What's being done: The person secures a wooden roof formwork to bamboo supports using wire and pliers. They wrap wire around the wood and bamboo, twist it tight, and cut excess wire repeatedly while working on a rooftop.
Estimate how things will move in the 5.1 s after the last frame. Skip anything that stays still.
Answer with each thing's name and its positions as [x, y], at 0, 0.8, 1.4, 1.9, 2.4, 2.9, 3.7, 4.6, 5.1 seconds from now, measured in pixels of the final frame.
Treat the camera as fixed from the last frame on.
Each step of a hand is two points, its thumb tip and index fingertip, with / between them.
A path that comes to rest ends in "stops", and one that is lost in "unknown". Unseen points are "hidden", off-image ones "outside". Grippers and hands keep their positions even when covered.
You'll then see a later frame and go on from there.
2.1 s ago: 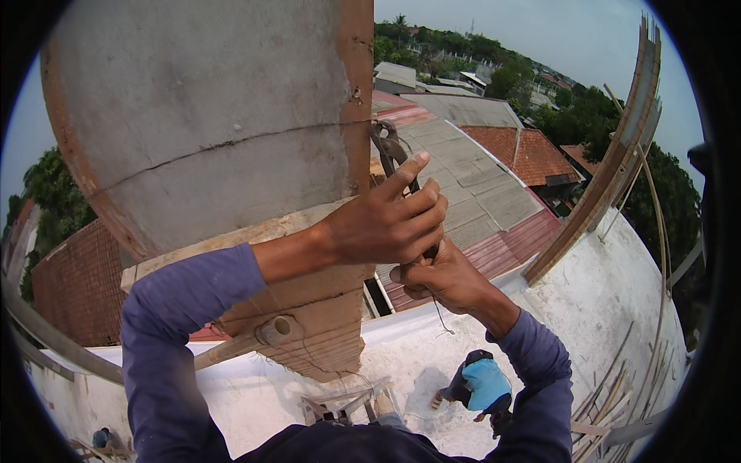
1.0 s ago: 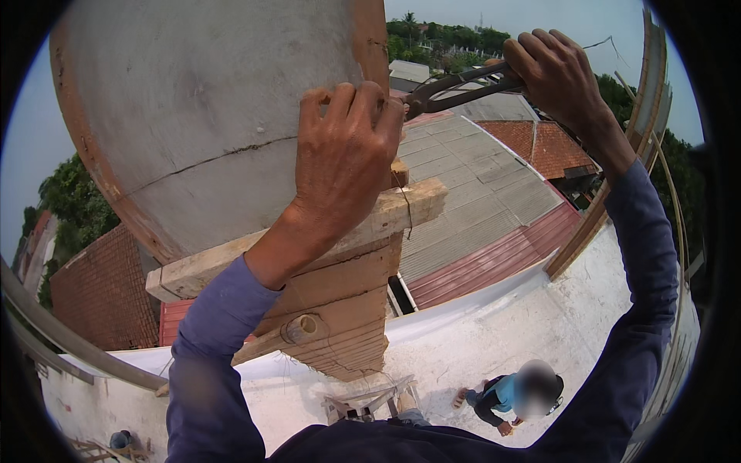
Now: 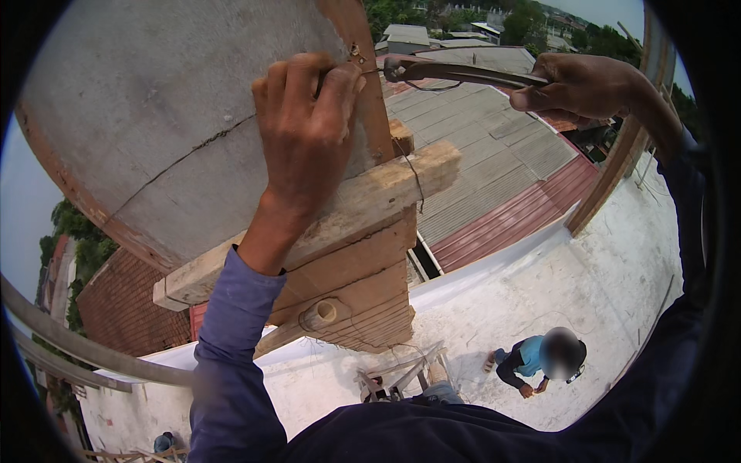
metal pincer pliers: [463, 74] [461, 74] [471, 97] [515, 92] [467, 85] [457, 121] [468, 76] [505, 73] [521, 65]
twisted tie wire loop: [218, 135] [221, 137] [230, 130] [266, 116] [269, 118] [268, 123] [297, 99] [344, 55] [249, 110]
left hand: [354, 87]/[353, 76] [357, 86]/[356, 77] [370, 106]/[363, 77] [536, 120]/[551, 66] [535, 106]/[536, 78] [511, 172]/[515, 161] [551, 106]/[549, 84] [67, 232]/[73, 213] [104, 212]/[115, 191]
right hand: [515, 101]/[556, 115] [504, 82]/[500, 65] [516, 131]/[536, 134] [532, 126]/[522, 112] [536, 129]/[548, 133] [490, 196]/[501, 201] [550, 129]/[554, 122] [536, 104]/[560, 110] [549, 93]/[584, 110]

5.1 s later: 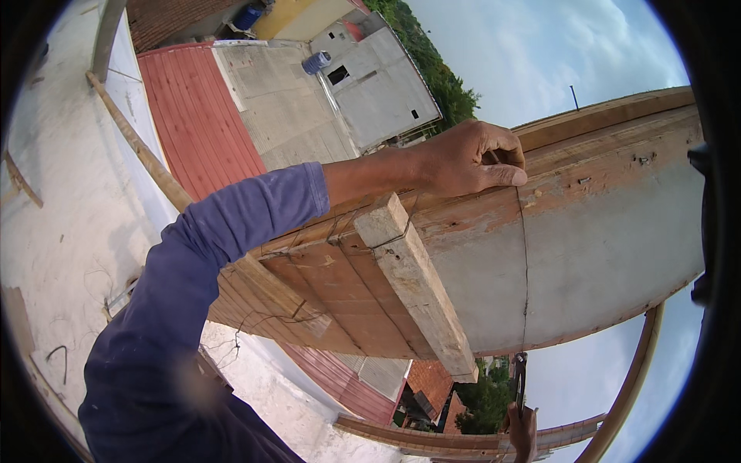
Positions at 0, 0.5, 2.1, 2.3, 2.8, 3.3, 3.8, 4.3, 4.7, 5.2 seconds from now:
metal pincer pliers: [520, 388] [515, 383] [504, 377] [502, 373] stops
twisted tie wire loop: [526, 301] [524, 304] [522, 300] [521, 298] [516, 297] stops
left hand: [527, 186]/[519, 176] [520, 175]/[504, 176] [493, 165]/[503, 157] [493, 179]/[509, 174] [491, 183]/[507, 173] [495, 180]/[509, 169] [485, 162]/[485, 159] [488, 183]/[486, 166] [479, 161]/[473, 139] [464, 136]/[464, 121]
right hand: [513, 404]/[509, 419] [509, 401]/[502, 414] [498, 398]/[491, 397] [498, 398]/[497, 393] [505, 395]/[517, 384] [508, 391]/[518, 382] [509, 391]/[515, 381] [512, 395]/[517, 387] [495, 399]/[504, 390] [504, 393]/[514, 389]

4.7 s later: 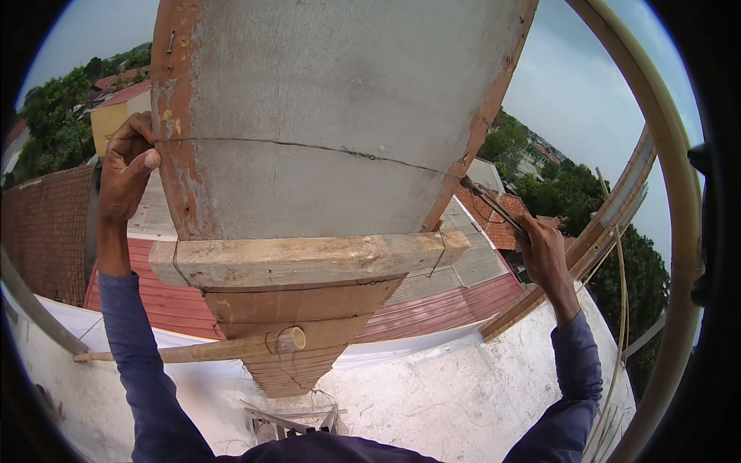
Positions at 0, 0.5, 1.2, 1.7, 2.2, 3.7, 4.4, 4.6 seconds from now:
metal pincer pliers: [496, 207] [493, 201] [502, 154] [507, 158] [502, 187] [496, 161] [496, 163] [495, 176]
twisted tie wire loop: [361, 154] [353, 156] [354, 154] [354, 154] [330, 148] [335, 148] stops
left hand: [155, 157]/[150, 145] [144, 155]/[142, 142] [144, 155]/[142, 139] [138, 163]/[139, 137] [353, 255]/[355, 202] [538, 150]/[533, 93] [535, 160]/[535, 102] [535, 194]/[556, 149]
right hand: [520, 233]/[518, 217] [522, 220]/[524, 208] [534, 130]/[539, 124] [536, 143]/[536, 134] [528, 208]/[543, 216] [556, 137]/[557, 127] [553, 143]/[552, 133] [545, 201]/[545, 191]

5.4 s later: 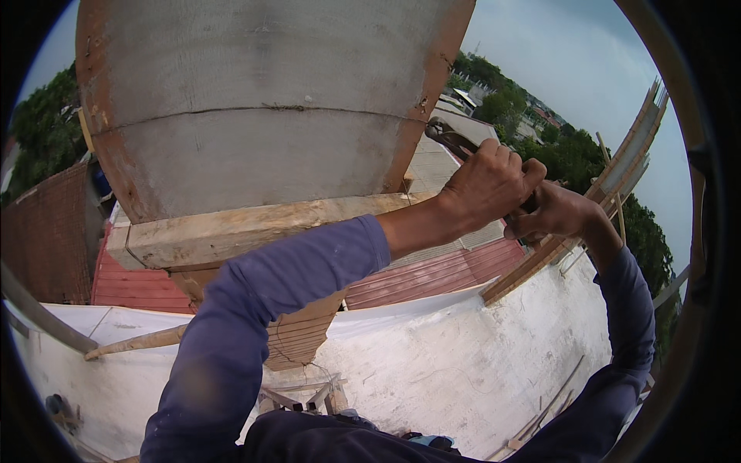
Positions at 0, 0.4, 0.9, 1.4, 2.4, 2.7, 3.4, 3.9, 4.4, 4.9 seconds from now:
metal pincer pliers: [465, 148] [464, 156] [452, 136] [480, 147] [481, 133] [477, 126] [477, 132] [476, 117] [474, 127] [493, 146]
twisted tie wire loop: [286, 108] [283, 106] [287, 108] [268, 107] [287, 108] stops
left hand: [515, 186]/[516, 167] [504, 190]/[509, 172] [494, 159]/[516, 120] [404, 118]/[407, 101] [544, 157]/[545, 120] [552, 138]/[545, 86] [531, 162]/[539, 109] [532, 136]/[520, 80] [532, 176]/[553, 103] [444, 123]/[460, 96]
right hand: [508, 235]/[521, 220] [495, 230]/[507, 221] [520, 166]/[527, 153] [514, 168]/[522, 172] [546, 176]/[549, 169] [557, 152]/[565, 146] [552, 154]/[562, 137] [551, 113]/[557, 100] [537, 152]/[540, 143] [518, 180]/[542, 184]

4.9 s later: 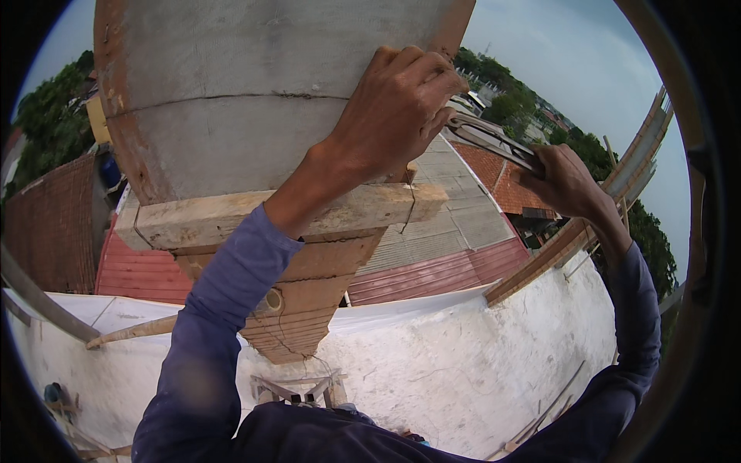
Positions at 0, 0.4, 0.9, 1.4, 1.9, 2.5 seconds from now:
metal pincer pliers: [496, 141] [452, 144] [473, 324] [386, 341] [338, 347] [47, 204]
left hand: [446, 116]/[462, 90] [446, 174]/[463, 133] [446, 334]/[443, 300] [400, 332]/[393, 310] [348, 351]/[358, 356] [47, 203]/[64, 182]
right hand: [520, 175]/[544, 180] [522, 167]/[539, 174] [544, 287]/[539, 310] [412, 341]/[398, 351] [482, 356]/[477, 356] [436, 167]/[473, 128]

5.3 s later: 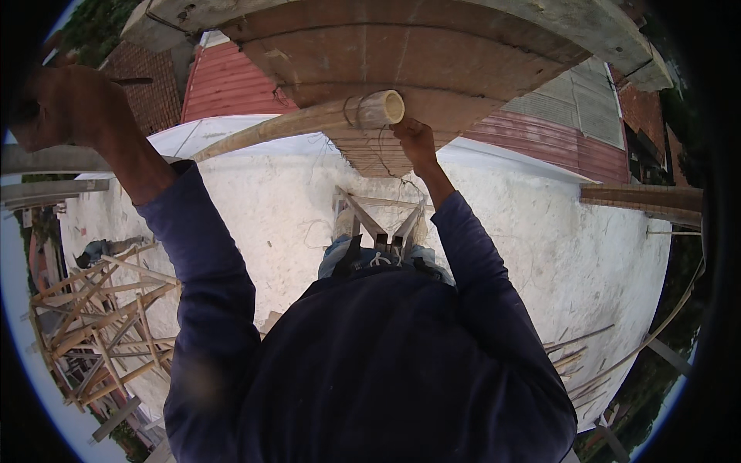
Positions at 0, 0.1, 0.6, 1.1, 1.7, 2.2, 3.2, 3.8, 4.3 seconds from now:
metal pincer pliers: [64, 98] [100, 132] [333, 126] [330, 123] [323, 129] [333, 132] [337, 136] [352, 143] [354, 140]
long bent piece of wire: [388, 168] [387, 169] [391, 175] [399, 179] [386, 175] [431, 189] [504, 182] [613, 215] [576, 182]
right hand: [390, 121]/[392, 125] [395, 120]/[397, 121] [388, 123]/[391, 124] [416, 178]/[420, 177] [402, 185]/[402, 181] [462, 181]/[462, 181] [530, 163]/[525, 159] [659, 231]/[657, 218] [592, 189]/[581, 189]

